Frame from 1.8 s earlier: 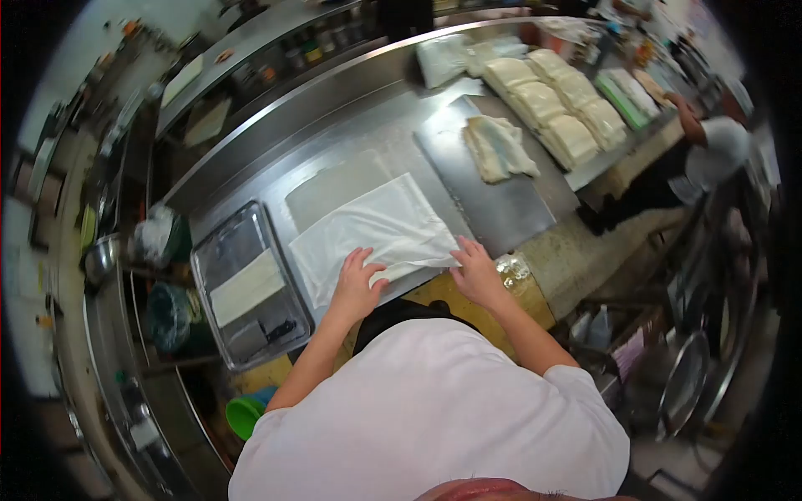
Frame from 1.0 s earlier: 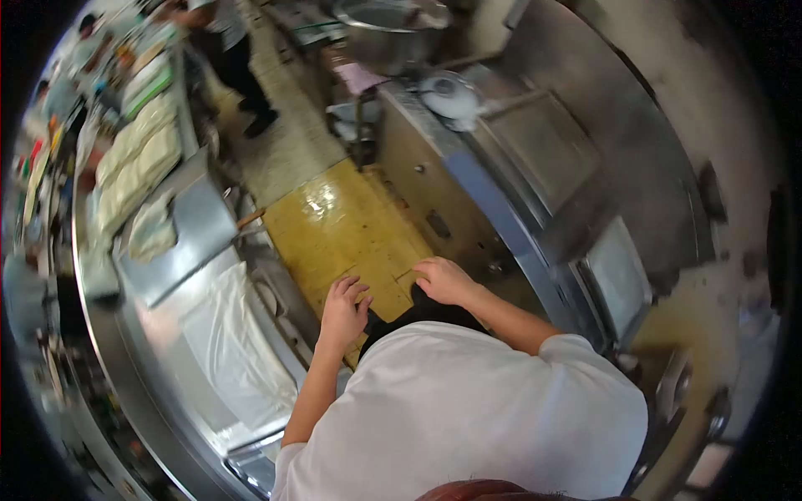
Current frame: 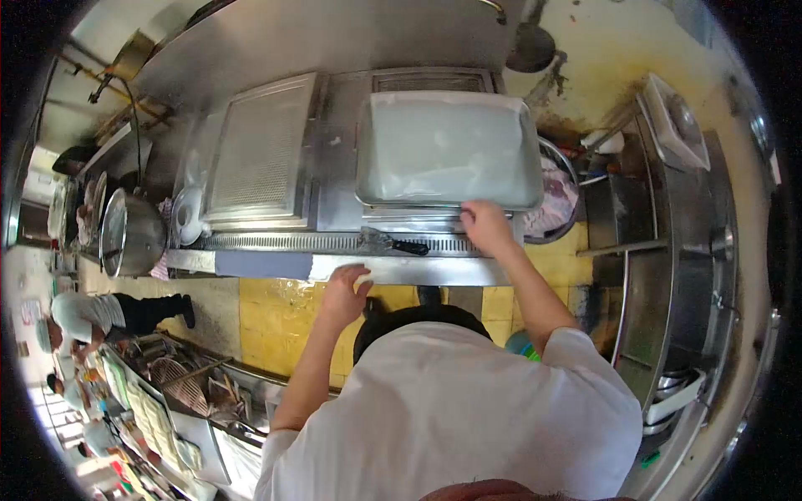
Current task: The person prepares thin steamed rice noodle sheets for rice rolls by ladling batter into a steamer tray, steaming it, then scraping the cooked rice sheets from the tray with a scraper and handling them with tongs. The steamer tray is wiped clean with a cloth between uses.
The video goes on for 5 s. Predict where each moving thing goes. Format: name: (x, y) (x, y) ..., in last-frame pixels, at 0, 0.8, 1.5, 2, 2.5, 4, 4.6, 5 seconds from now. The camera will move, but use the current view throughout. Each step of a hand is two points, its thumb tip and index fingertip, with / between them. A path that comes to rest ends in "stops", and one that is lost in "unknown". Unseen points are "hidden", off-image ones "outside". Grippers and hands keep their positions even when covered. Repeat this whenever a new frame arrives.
white steaming cloth: (447, 148) (442, 146) (443, 160) (451, 158) (463, 116) (140, 194) (155, 204) (246, 205)
left hand: (368, 283)/(366, 273) (386, 185)/(390, 183) (399, 121)/(398, 116) (386, 126)/(377, 126) (311, 85)/(316, 76) (69, 203)/(73, 195) (103, 192)/(107, 190) (199, 180)/(200, 177)
right hand: (463, 218)/(462, 210) (506, 190)/(505, 190) (488, 118)/(487, 112) (529, 126)/(529, 126) (604, 68)/(596, 58) (114, 126)/(130, 105) (179, 153)/(188, 144) (301, 159)/(306, 156)

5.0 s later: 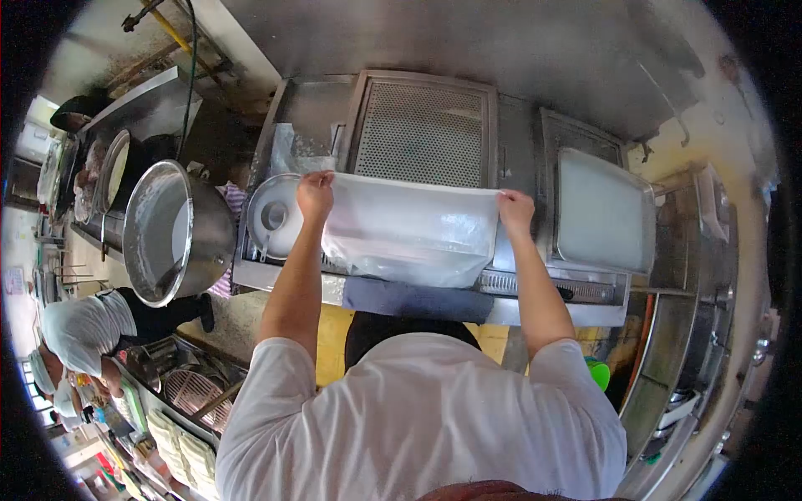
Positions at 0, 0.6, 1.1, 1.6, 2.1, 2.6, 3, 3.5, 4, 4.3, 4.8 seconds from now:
white steaming cloth: (411, 228) (419, 185) (417, 178) (412, 173) (410, 172) (406, 166) (410, 169) (415, 171) (414, 177) stops
left hand: (328, 175)/(329, 172) (351, 111)/(345, 111) (355, 97)/(348, 93) (343, 103)/(343, 91) (350, 113)/(356, 95) (346, 146)/(352, 132) (343, 227)/(346, 218) (369, 228)/(370, 216) (363, 255)/(362, 249) (353, 271)/(352, 265) (327, 265)/(327, 259)
right hand: (499, 193)/(502, 190) (502, 138)/(509, 142) (504, 120)/(514, 115) (423, 127)/(438, 114) (351, 118)/(350, 119) (351, 217)/(352, 208) (464, 247)/(465, 244) (575, 249)/(581, 248) (487, 118)/(502, 105) (485, 128)/(495, 104) (473, 220)/(494, 189)

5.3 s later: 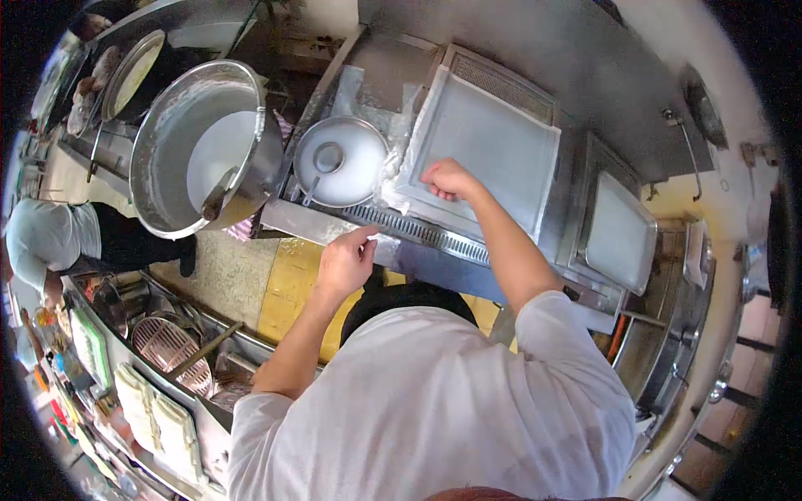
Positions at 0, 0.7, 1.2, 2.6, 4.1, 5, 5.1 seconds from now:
long ladle with wooden handle: (218, 197) (218, 197) (218, 197) (180, 206) (195, 193) (197, 201) (201, 194)
left hand: (373, 244)/(374, 234) (464, 254)/(464, 245) (437, 277)/(435, 266) (188, 233)/(181, 227) stops
right hand: (424, 178)/(425, 184) (592, 239)/(593, 233) (537, 215)/(549, 191) (222, 169)/(232, 167) (231, 161)/(243, 148) (228, 182)/(243, 179) (225, 177)/(239, 181)

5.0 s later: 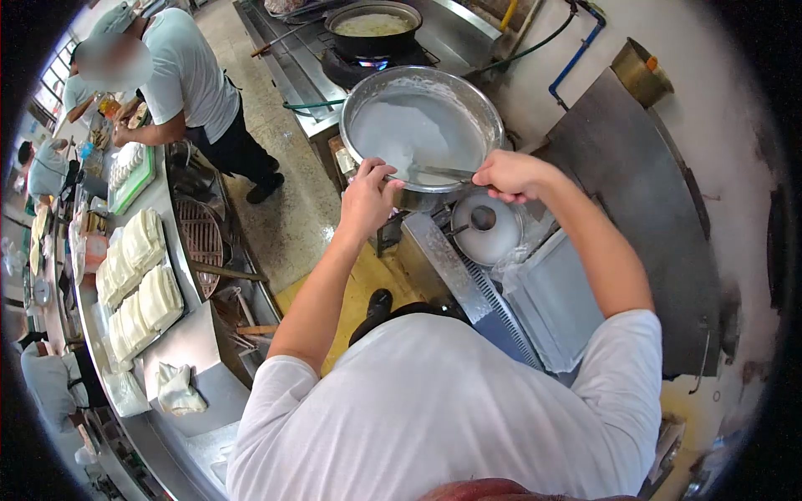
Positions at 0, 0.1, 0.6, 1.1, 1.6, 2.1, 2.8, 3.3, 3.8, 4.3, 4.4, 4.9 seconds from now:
long ladle with wooden handle: (449, 174) (453, 172) (462, 160) (486, 170) (495, 155) (449, 104) (381, 86) (345, 119) (344, 125) (339, 130) (347, 134) (352, 135)
small metal cup scoop: (482, 218) (482, 218) (482, 218) (482, 218) (482, 218) (485, 220) (522, 100) (420, 127) (424, 149) (439, 129) (454, 128) (573, 225)
left hand: (398, 182)/(391, 172) (399, 182)/(393, 171) (400, 183)/(394, 172) (505, 213)/(524, 197) (497, 162)/(517, 161) (461, 97)/(464, 93) (388, 74)/(390, 72) (359, 104)/(359, 101) (353, 110)/(354, 109) (355, 113)/(353, 102) (357, 119)/(351, 104) (348, 205)/(350, 207)
right hand: (480, 185)/(495, 193) (476, 179)/(488, 191) (502, 215)/(496, 221) (522, 265)/(518, 241) (478, 247)/(481, 242) (464, 223)/(464, 228) (521, 116)/(515, 119) (434, 132)/(433, 134) (429, 157)/(433, 156) (459, 140)/(462, 146) (474, 142)/(476, 147) (584, 249)/(585, 257)

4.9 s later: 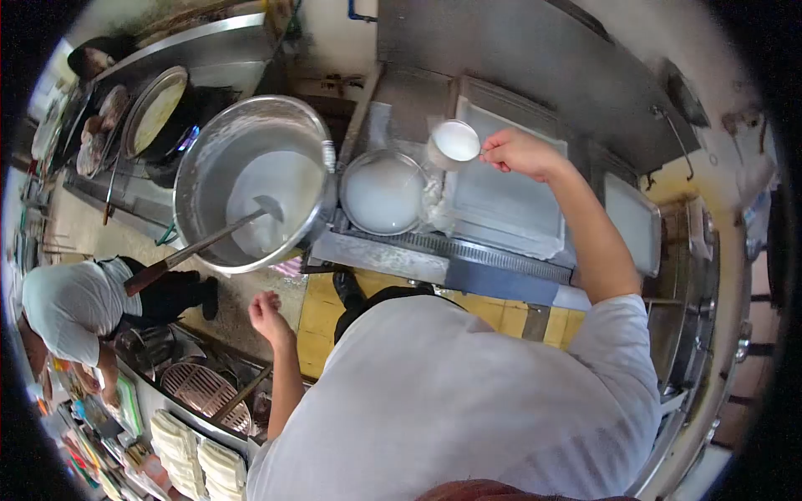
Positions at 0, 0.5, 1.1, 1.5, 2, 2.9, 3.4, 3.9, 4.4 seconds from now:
small metal cup scoop: (454, 143) (538, 177) (536, 186) (542, 186) (555, 140) (576, 176) (574, 177) (414, 207) (387, 199)
left hand: (257, 295)/(260, 292) (417, 265)/(414, 259) (436, 235)/(433, 226) (422, 217)/(422, 207) (471, 208)/(471, 195) (494, 163)/(474, 146) (390, 221)/(385, 213) (365, 313)/(353, 304) (274, 493)/(271, 495)
right hand: (483, 158)/(490, 166) (539, 192)/(541, 197) (538, 206)/(539, 209) (551, 205)/(549, 205) (557, 171)/(558, 159) (571, 217)/(570, 197) (573, 216)/(572, 196) (434, 238)/(420, 226) (388, 212)/(383, 202)

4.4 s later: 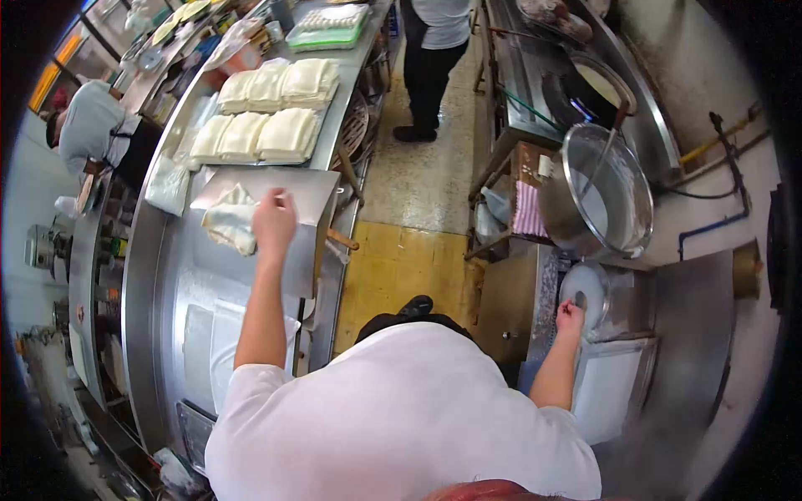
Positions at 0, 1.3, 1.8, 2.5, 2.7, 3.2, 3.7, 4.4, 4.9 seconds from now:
steel steamer lid with rag-wrapped handle: (251, 225) (478, 308) (633, 416) (621, 412) (617, 410) (631, 405) (627, 389) (616, 401) (616, 401)
left hand: (289, 196)/(282, 193) (448, 305)/(413, 303) (646, 409)/(653, 403) (640, 411)/(647, 401) (633, 409)/(641, 401) (602, 413)/(611, 403) (578, 366)/(584, 358) (558, 431)/(565, 424) (532, 452)/(538, 444)
right hand: (566, 304)/(571, 298) (568, 423)/(570, 416) outside outside outside (621, 435)/(628, 434) (641, 400)/(645, 403) (574, 481)/(576, 481) (577, 480)/(570, 485)

